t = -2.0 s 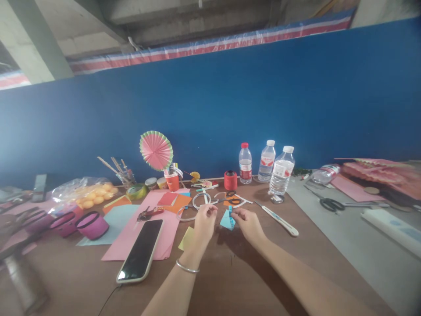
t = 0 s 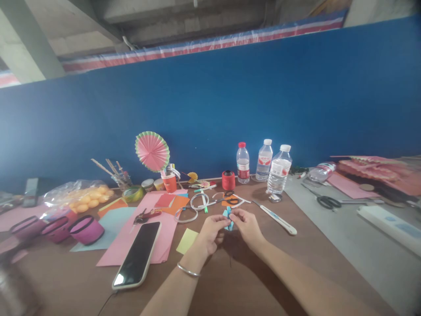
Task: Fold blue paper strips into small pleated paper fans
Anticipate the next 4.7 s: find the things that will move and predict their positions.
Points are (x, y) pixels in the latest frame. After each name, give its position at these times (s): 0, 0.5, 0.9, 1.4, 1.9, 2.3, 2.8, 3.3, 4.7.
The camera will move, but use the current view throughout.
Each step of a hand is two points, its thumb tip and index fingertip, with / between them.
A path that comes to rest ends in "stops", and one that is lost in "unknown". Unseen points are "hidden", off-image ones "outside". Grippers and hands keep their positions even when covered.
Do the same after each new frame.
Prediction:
pleated blue paper strip tied with thread: (229, 219) (229, 217) (229, 218) (229, 218) (227, 218) (227, 219) (233, 247) (221, 216) (227, 217)
left hand: (230, 220)/(226, 223) (228, 215)/(227, 222) (227, 215)/(228, 221) (229, 216)/(227, 223) (227, 217)/(224, 223) (227, 218)/(226, 223) (231, 246)/(230, 250) (222, 217)/(219, 222) (225, 218)/(224, 214)
right hand: (230, 215)/(228, 217) (231, 214)/(229, 216) (230, 214)/(229, 218) (230, 215)/(229, 218) (232, 217)/(231, 219) (231, 218)/(230, 219) (233, 229)/(232, 230) (224, 220)/(222, 222) (227, 215)/(229, 219)

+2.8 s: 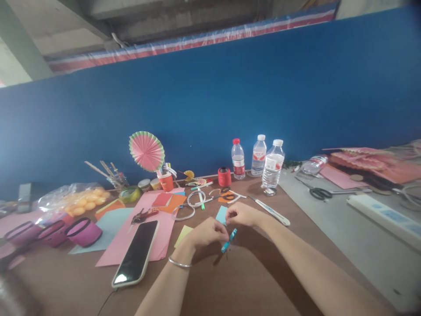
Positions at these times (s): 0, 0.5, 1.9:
pleated blue paper strip tied with thread: (229, 241) (216, 212) (222, 213)
left hand: (227, 240)/(226, 244) (217, 213)/(216, 218) (221, 214)/(220, 210)
right hand: (228, 224)/(228, 224) (219, 215)/(218, 218) (223, 210)/(225, 214)

